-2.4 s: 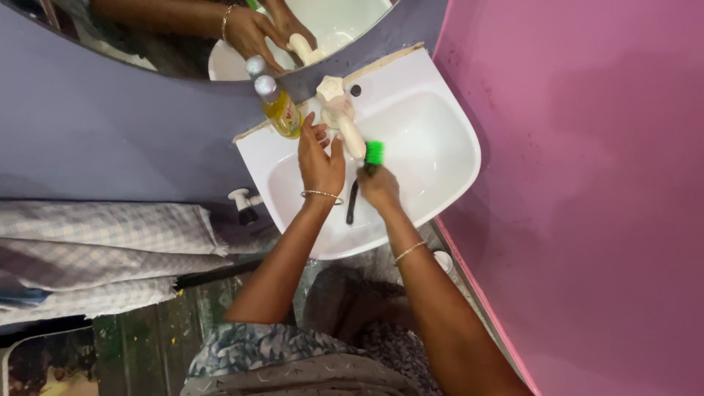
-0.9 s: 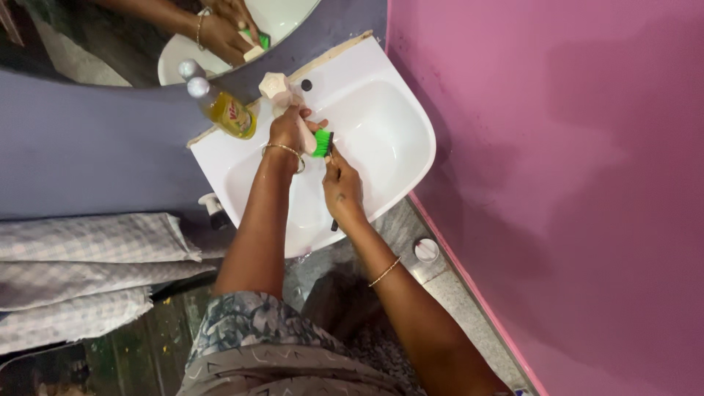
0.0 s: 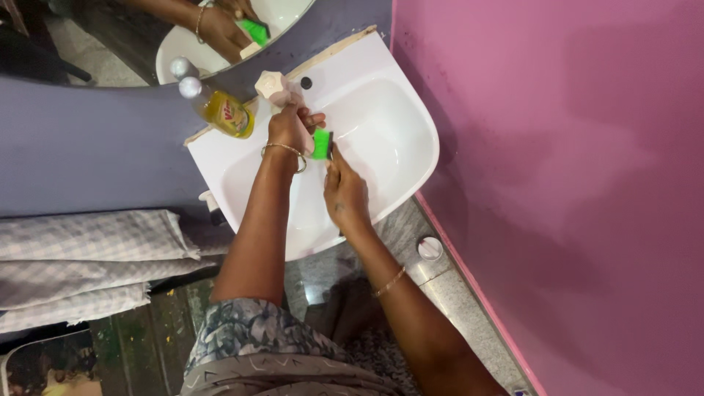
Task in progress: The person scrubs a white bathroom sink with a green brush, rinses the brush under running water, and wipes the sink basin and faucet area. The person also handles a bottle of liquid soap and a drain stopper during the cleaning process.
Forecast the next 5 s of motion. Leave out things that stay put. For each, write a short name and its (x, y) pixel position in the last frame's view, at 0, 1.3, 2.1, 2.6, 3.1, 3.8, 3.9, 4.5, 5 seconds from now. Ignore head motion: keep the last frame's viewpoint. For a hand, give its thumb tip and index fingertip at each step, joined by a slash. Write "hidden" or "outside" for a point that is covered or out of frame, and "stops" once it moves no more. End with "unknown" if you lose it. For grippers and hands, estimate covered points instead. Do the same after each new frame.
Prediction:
green brush with black handle: (327, 151) (332, 164) (336, 169) (315, 193) (315, 174) (300, 162) (303, 167) (312, 182) (323, 176)
left hand: (293, 99)/(305, 111) (299, 102)/(313, 116) (296, 107)/(316, 117) (279, 176)/(311, 178) (303, 167)/(313, 159) (295, 154)/(309, 161) (298, 165)/(313, 171) (305, 181)/(297, 171) (311, 171)/(306, 163)
right hand: (331, 164)/(334, 143) (336, 176)/(332, 160) (341, 177)/(337, 176) (332, 132)/(333, 129) (271, 112)/(257, 91) (274, 114)/(258, 92) (276, 114)/(257, 91) (278, 116)/(257, 97) (278, 112)/(274, 94)

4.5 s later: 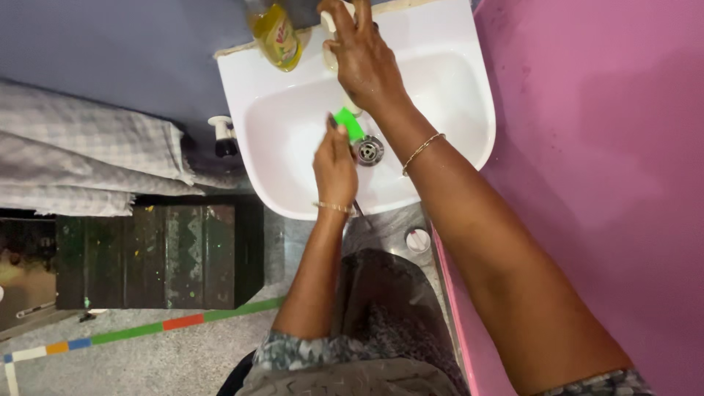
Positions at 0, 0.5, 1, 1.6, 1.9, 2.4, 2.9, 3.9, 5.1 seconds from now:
green brush with black handle: (345, 132) (358, 129) (335, 111) (349, 114) (339, 96) (341, 97) (349, 107) (346, 100) (336, 73)
left hand: (340, 129)/(331, 114) (349, 120)/(342, 109) (329, 103)/(345, 115) (342, 112)/(352, 108) (332, 94)/(348, 103) (335, 95)/(345, 93) (340, 103)/(354, 98) (337, 97)/(344, 90) (336, 82)/(316, 61)
right hand: (335, 44)/(323, 11) (334, 39)/(337, 15) (336, 43)/(333, 38) (341, 34)/(340, 34) (339, 29)/(342, 32) (338, 28)/(340, 30) (332, 32)/(340, 17) (333, 25)/(343, 16) (332, 30)/outside

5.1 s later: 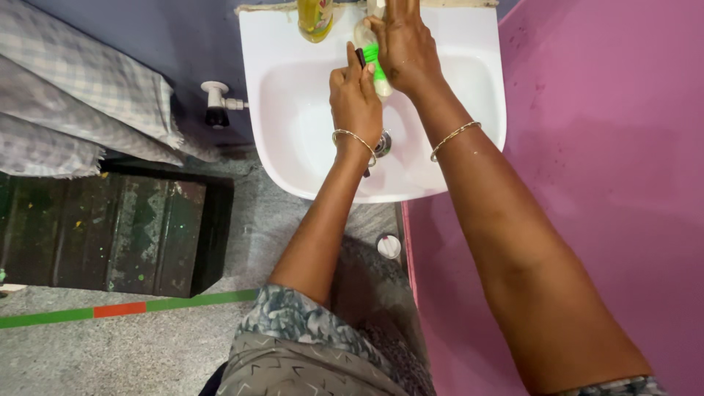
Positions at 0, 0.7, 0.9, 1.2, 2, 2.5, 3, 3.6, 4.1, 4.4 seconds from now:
green brush with black handle: (367, 64) (375, 90) (350, 105) (366, 141) (408, 117) (377, 108) (383, 84) (374, 93) (379, 81) (367, 104)
left hand: (368, 73)/(348, 48) (374, 97)/(356, 70) (349, 104)/(330, 84) (359, 125)/(346, 104) (374, 53)/(362, 66) (370, 42)/(377, 60) (366, 34)/(370, 52) (360, 33)/(366, 52) stops
right hand: (371, 21)/outside (375, 21)/outside (383, 32)/outside (374, 133)/(368, 134) (412, 128)/(414, 106) (377, 117)/(374, 99) (388, 92)/(379, 87) (375, 99)/(371, 96) (380, 88)/(372, 90) (369, 106)/(362, 108)

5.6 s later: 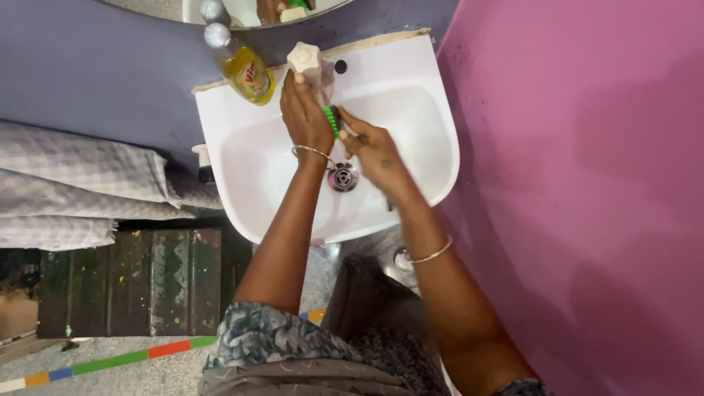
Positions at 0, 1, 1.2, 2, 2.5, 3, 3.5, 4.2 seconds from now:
green brush with black handle: (336, 123) (335, 99) (336, 84) (337, 102) (338, 102) (337, 99) (337, 102) (332, 85)
left hand: (298, 77)/(295, 67) (314, 74)/(299, 67) (315, 76)/(300, 69) (316, 76)/(301, 68) (317, 76)/(302, 68) (312, 78)/(304, 67) (308, 82)/(297, 67) (306, 80)/(298, 68)
right hand: (341, 135)/(342, 109) (346, 111)/(339, 80) (346, 88)/(340, 64) (351, 119)/(345, 85) (351, 119)/(345, 87) (351, 119)/(343, 84) (353, 120)/(341, 84) (345, 91)/(336, 60)

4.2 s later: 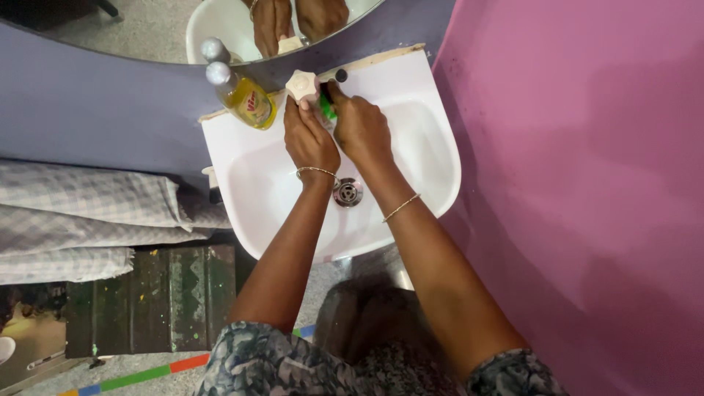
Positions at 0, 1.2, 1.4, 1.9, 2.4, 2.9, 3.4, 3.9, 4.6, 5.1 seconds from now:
green brush with black handle: (328, 102) (338, 120) (334, 113) (335, 114) (335, 114) (353, 133) (366, 73) (373, 81) (358, 70) (348, 96)
right hand: (341, 108)/(330, 79) (358, 135)/(344, 101) (354, 125)/(342, 95) (354, 129)/(341, 98) (357, 131)/(342, 99) (366, 147)/(355, 115) (365, 82)/(367, 66) (326, 88)/(322, 76) (359, 68)/(371, 70) (362, 95)/(367, 105)

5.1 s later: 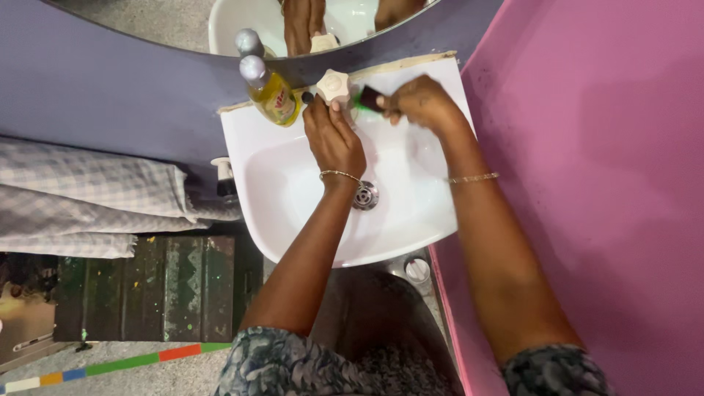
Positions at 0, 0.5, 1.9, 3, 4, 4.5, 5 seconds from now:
green brush with black handle: (372, 101) (362, 120) (348, 193) (308, 118) (320, 105) stops
small black drain stopper: (307, 97) (307, 97) (307, 97) (378, 80) hidden hidden hidden
left hand: (333, 104)/(323, 90) (334, 105)/(321, 92) (318, 188)/(328, 187) (303, 139)/(300, 118) (316, 138)/(305, 99) (317, 132)/(309, 105) (315, 136)/(299, 99)
right hand: (386, 101)/(390, 112) (366, 117)/(373, 142) (356, 210)/(351, 212) (374, 86)/(371, 73) (365, 82)/(365, 71) (365, 87)/(362, 71) (365, 96)/(362, 72)

